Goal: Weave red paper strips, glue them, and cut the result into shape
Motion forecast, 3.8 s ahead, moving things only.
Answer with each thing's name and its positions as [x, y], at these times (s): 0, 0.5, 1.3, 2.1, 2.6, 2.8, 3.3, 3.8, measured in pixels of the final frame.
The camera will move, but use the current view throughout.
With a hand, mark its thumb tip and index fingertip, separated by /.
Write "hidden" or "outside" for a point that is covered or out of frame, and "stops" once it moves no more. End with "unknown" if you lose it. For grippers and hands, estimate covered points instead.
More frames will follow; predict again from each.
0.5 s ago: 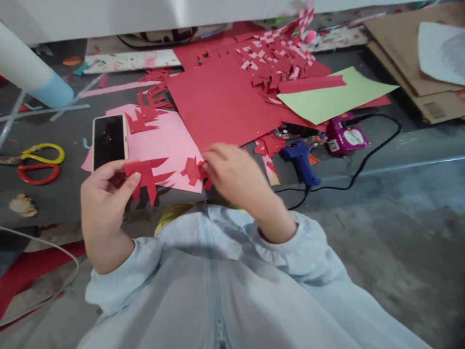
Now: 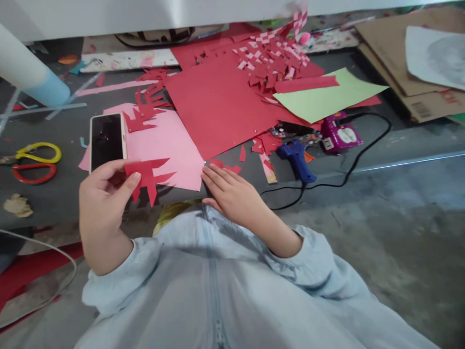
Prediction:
spiky red paper cutout: [147, 174] [176, 173] [193, 178] [192, 184] [203, 186] [204, 186] [208, 191] [214, 170]
bunch of small red paper scraps: [220, 168] [257, 157] [262, 156] stops
left hand: [141, 175]/[135, 162] [173, 171]/[165, 154] [172, 181]/[183, 171] [173, 198]/[187, 179] [192, 186]/[191, 172] [194, 188]/[189, 172] [196, 192]/[198, 190] [187, 184]/[193, 176]
right hand: [202, 200]/[201, 175] [256, 174]/[248, 154] [216, 186]/[208, 183] [205, 195]/[199, 193] [220, 175]/[220, 189] [224, 173]/[223, 185] [220, 188]/[220, 186] [236, 174]/[222, 176]

